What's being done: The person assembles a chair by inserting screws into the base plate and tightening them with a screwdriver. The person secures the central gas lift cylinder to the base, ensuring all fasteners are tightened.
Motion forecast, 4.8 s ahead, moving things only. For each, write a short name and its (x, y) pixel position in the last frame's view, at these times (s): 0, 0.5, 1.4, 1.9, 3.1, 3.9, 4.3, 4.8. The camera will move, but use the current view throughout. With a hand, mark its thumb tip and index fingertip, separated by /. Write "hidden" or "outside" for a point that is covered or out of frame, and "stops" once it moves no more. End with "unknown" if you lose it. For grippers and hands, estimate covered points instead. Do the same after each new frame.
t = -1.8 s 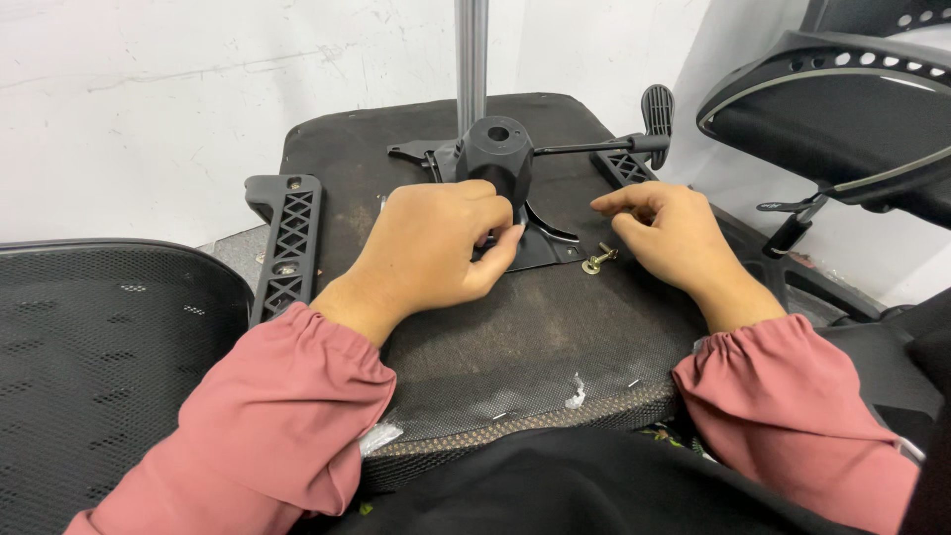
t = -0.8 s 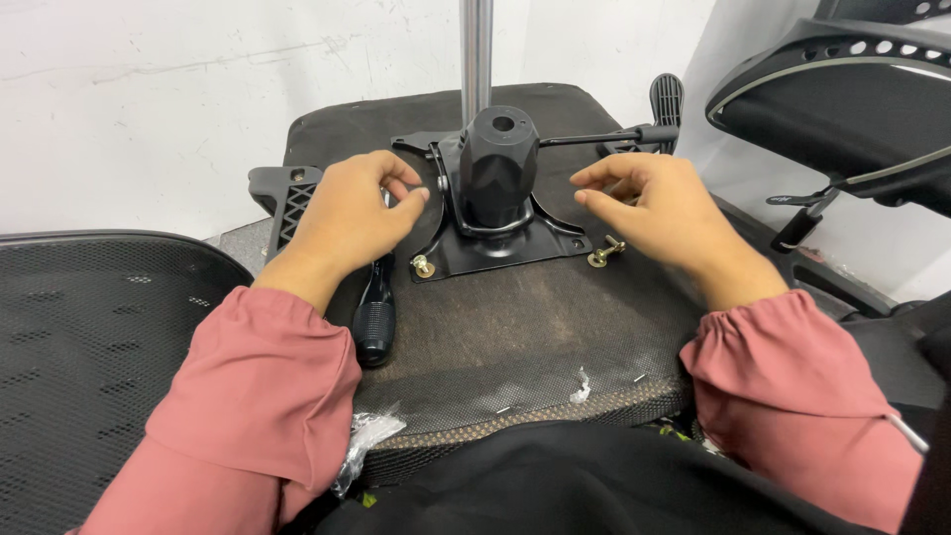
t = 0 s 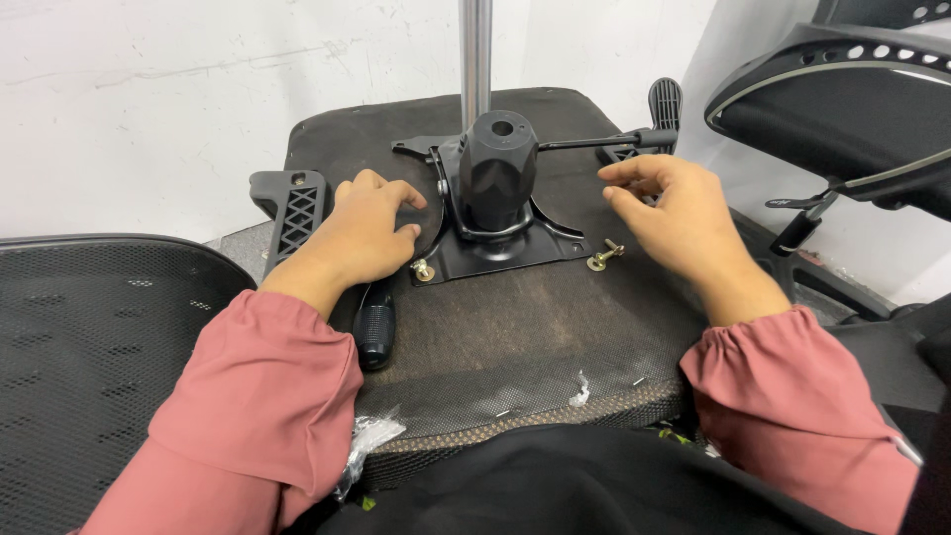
black-handled screwdriver: (377, 293) (372, 285) (346, 283) (351, 233) (431, 254) (435, 260) (442, 279) (439, 280)
left hand: (415, 235)/(419, 206) (378, 236)/(364, 194) (373, 209)/(386, 206) (350, 128)/(378, 120) (466, 181)/(470, 179) (479, 195)/(490, 187) (496, 223)/(512, 225) (494, 228)/(515, 233)
right hand: (612, 193)/(610, 173) (604, 260)/(598, 239) (579, 259)/(571, 243) (589, 222)/(591, 179) (600, 280)/(585, 254) (620, 257)/(606, 251) (600, 269)/(610, 258) (593, 269)/(605, 269)

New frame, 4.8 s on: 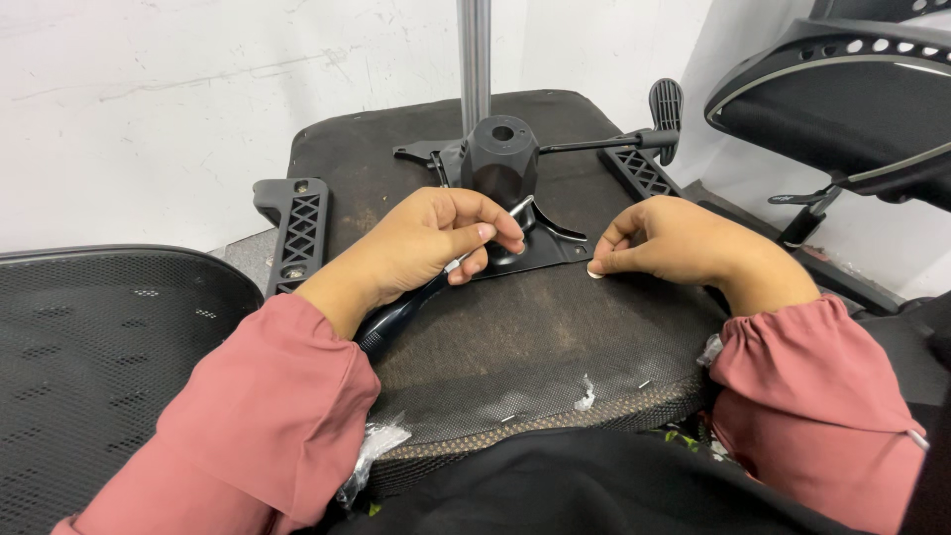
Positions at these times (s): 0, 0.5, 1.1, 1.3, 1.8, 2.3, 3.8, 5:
black-handled screwdriver: (437, 282) (436, 287) (449, 298) (474, 294) (574, 247) (635, 176) (617, 173) (620, 174)
brass washer: (594, 272) (578, 257) (578, 256) (579, 252) (579, 252) (579, 252) (578, 247) (572, 254)
left hand: (492, 229)/(514, 234) (493, 235)/(517, 238) (515, 244)/(539, 250) (552, 212)/(581, 218) (597, 128)/(621, 117) (560, 150)/(552, 111) (543, 182)/(500, 138) (545, 185)/(503, 139)
right hand: (593, 269)/(605, 268) (583, 249)/(585, 257) (580, 250)/(587, 253) (592, 222)/(601, 220) (594, 253)/(568, 239) (630, 190)/(613, 210) (584, 246)/(619, 190) (580, 244)/(619, 197)

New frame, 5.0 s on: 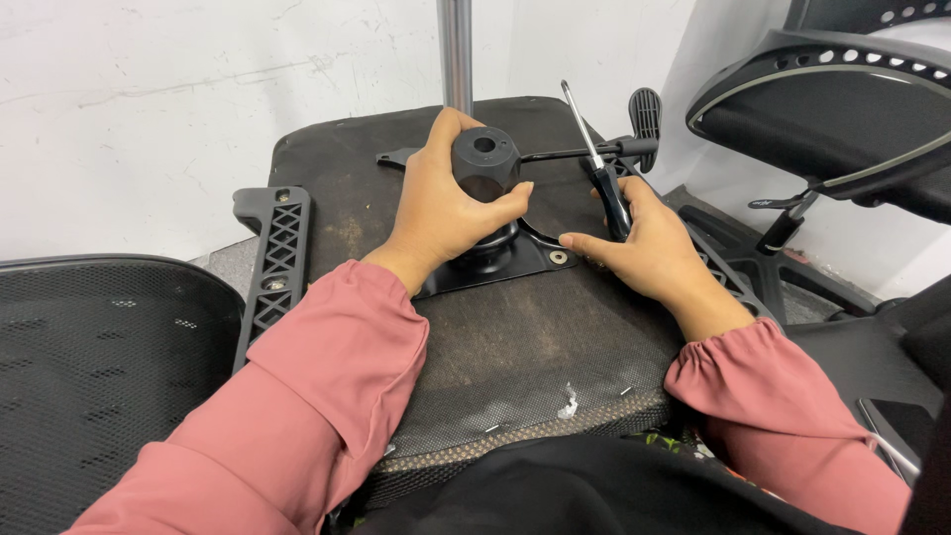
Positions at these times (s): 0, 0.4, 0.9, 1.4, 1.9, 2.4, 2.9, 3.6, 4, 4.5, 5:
black-handled screwdriver: (603, 178) (600, 178) (603, 176) (595, 182) (597, 181) (647, 157) (617, 184) (649, 232) (633, 233) (596, 207) (596, 207)
right hand: (565, 247)/(602, 200) (558, 260)/(602, 196) (562, 259)/(604, 193) (553, 259)/(600, 195) (570, 240)/(602, 199) (621, 178)/(628, 183) (614, 213)/(649, 179) (628, 255)/(663, 229) (626, 249)/(629, 237) (587, 276)/(597, 240) (599, 248)/(609, 227)

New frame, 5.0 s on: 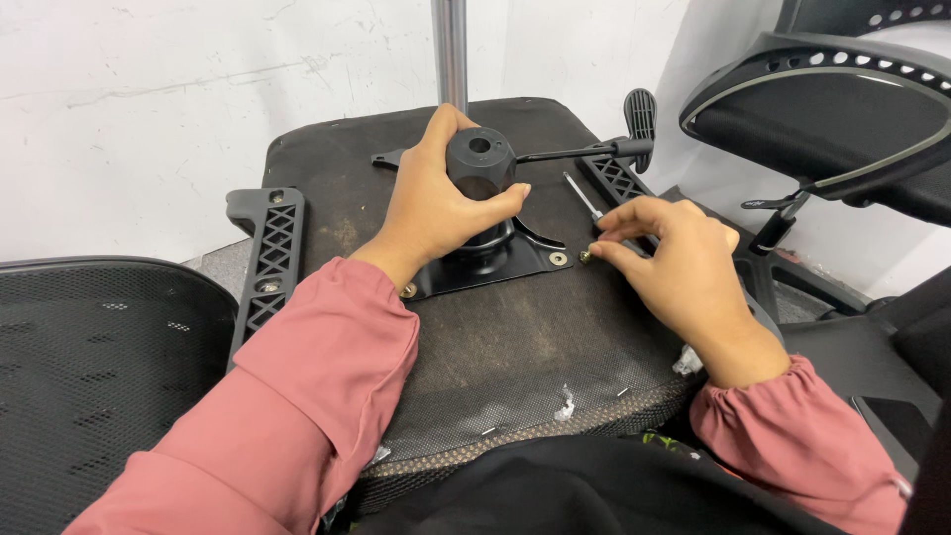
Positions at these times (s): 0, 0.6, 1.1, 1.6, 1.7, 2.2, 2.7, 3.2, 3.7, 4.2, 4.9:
brass screw: (585, 256) (562, 248) stops
right hand: (596, 249)/(607, 228) (571, 234)/(579, 222) (564, 243)/(575, 238) (567, 243)/(575, 243) (567, 244)/(575, 244) (562, 247)/(560, 242) (567, 259)/(568, 245) (550, 264)/(574, 241) (561, 260)/(567, 248) (560, 265)/(556, 243) (562, 264)/(561, 252)

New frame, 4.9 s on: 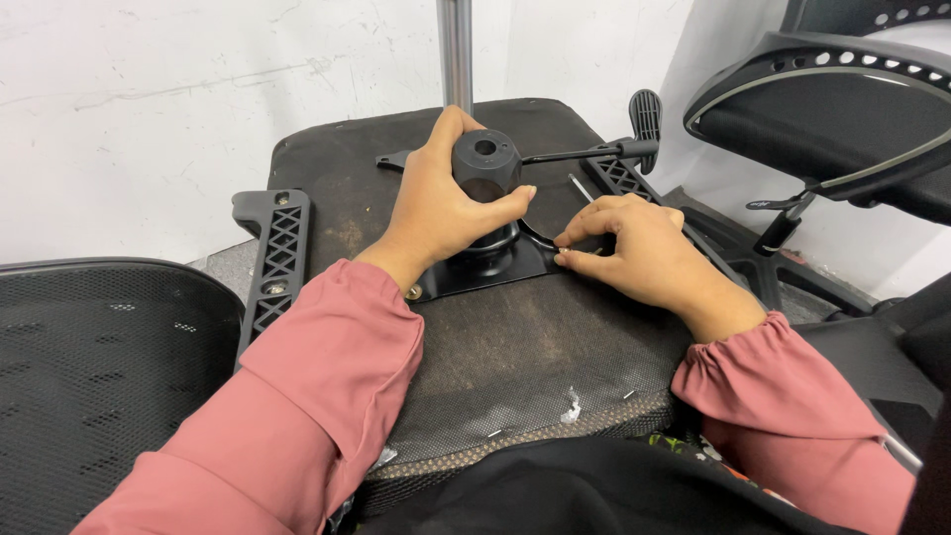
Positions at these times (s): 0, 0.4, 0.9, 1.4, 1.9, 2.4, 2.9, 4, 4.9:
left hand: (529, 193)/(485, 151) (530, 193)/(483, 152) (530, 193)/(484, 152) (529, 193)/(485, 151) (530, 193)/(486, 151) (530, 193)/(486, 151) (525, 200)/(485, 152) (466, 126)/(476, 154) (453, 138)/(484, 143)
right hand: (564, 265)/(564, 252) (554, 269)/(565, 237) (584, 260)/(569, 247) (564, 273)/(584, 233) (572, 272)/(566, 248) (561, 268)/(569, 238) (565, 269)/(561, 251) (555, 262)/(565, 253) (418, 297)/(395, 271)

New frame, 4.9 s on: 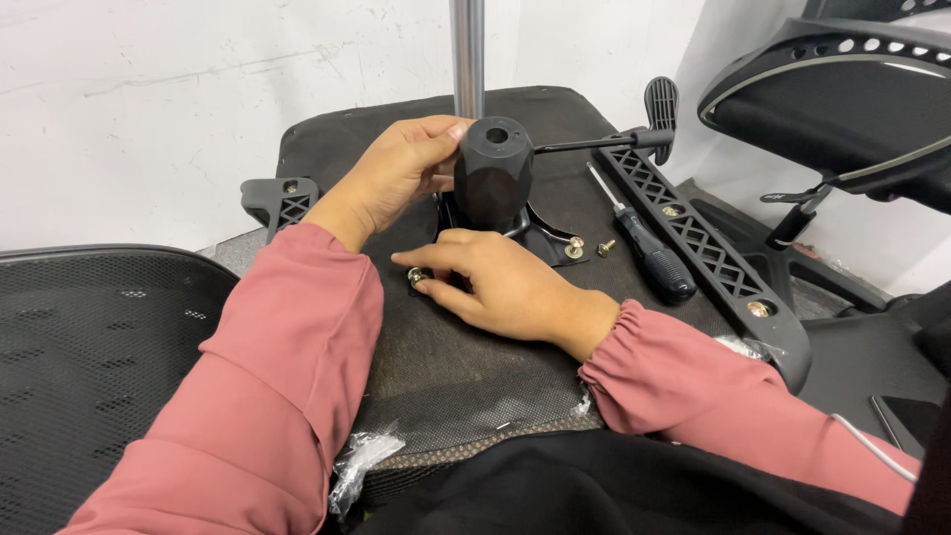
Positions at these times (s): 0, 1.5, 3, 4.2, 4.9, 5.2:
left hand: (458, 125)/(489, 131) (525, 193)/(508, 132) stops
right hand: (421, 287)/(397, 261) (414, 285)/(423, 270) (415, 283)/(412, 267) (420, 288)/(417, 268) (425, 269)/(413, 260) (427, 272)/(410, 259)

